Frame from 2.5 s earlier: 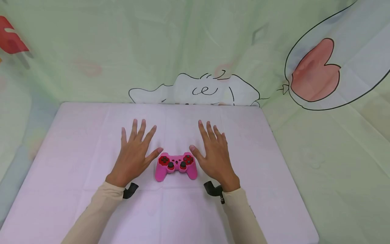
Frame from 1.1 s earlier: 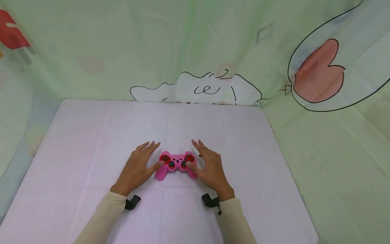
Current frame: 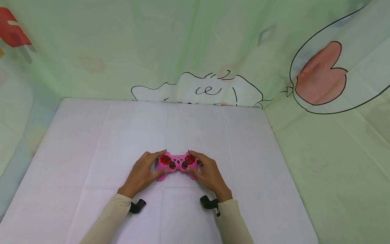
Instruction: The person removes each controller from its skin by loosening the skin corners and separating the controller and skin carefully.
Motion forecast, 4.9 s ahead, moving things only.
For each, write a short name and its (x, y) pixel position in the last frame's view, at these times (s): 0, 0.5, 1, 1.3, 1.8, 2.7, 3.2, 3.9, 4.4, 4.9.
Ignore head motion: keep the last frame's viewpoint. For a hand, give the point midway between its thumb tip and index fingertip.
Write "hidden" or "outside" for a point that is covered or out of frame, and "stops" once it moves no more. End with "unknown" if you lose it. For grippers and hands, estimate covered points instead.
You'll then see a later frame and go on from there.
left hand: (176, 161) (176, 161) (176, 160) (176, 160) (174, 157) (174, 156) stops
right hand: (196, 161) (198, 160) (198, 160) (198, 159) (196, 157) stops

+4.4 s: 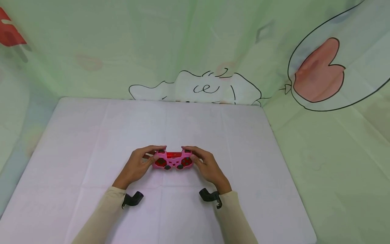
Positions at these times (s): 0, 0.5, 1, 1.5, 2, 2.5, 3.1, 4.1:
left hand: (173, 152) (172, 152) (173, 154) (173, 157) (171, 160) (175, 163) stops
right hand: (194, 152) (194, 153) (192, 155) (191, 158) (189, 161) (188, 163) (184, 161) (189, 163)

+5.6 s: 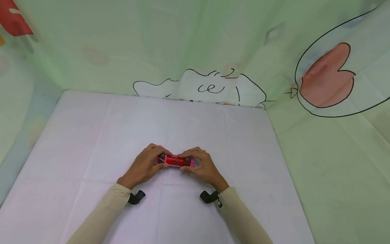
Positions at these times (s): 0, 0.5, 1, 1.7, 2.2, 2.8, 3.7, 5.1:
left hand: (179, 161) (178, 160) (171, 160) (169, 164) (170, 166) (169, 168) (166, 168) (163, 165)
right hand: (189, 162) (187, 162) (184, 162) (182, 162) (182, 161) (181, 160) (181, 160) (186, 163)

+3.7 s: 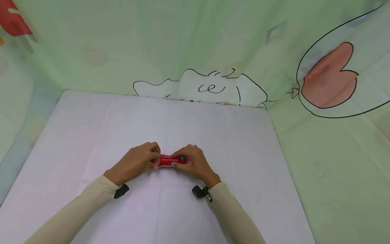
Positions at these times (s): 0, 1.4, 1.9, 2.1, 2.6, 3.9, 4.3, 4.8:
left hand: (166, 169) (163, 165) (165, 161) (164, 158) (165, 154) (164, 150) (163, 153) (163, 154)
right hand: (181, 161) (186, 164) (190, 162) (191, 159) (194, 152) (193, 152) (193, 154) (194, 155)

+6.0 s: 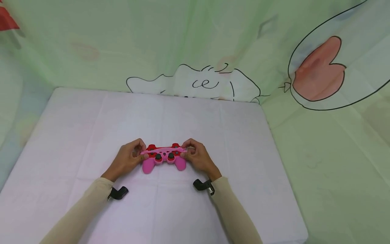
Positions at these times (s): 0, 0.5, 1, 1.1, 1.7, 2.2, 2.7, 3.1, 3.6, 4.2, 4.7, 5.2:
left hand: (157, 153) (157, 154) (157, 157) (157, 158) (166, 153) (171, 152) (172, 152) (173, 155) (170, 158) (171, 162) (168, 162) (163, 157)
right hand: (191, 151) (189, 151) (191, 152) (191, 153) (182, 151) (177, 153) (177, 152) (177, 151) (178, 158) (177, 161) (178, 161) (186, 155)

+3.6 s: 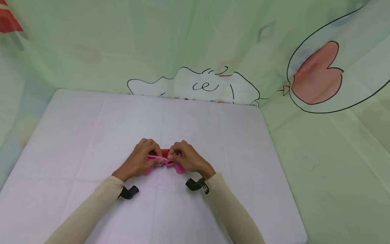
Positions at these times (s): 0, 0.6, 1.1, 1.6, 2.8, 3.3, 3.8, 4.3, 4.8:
left hand: (170, 159) (171, 163) (168, 164) (164, 159) (156, 161) (157, 164) (156, 166) stops
right hand: (178, 159) (177, 163) (178, 162) (186, 157) (190, 160) (190, 163) stops

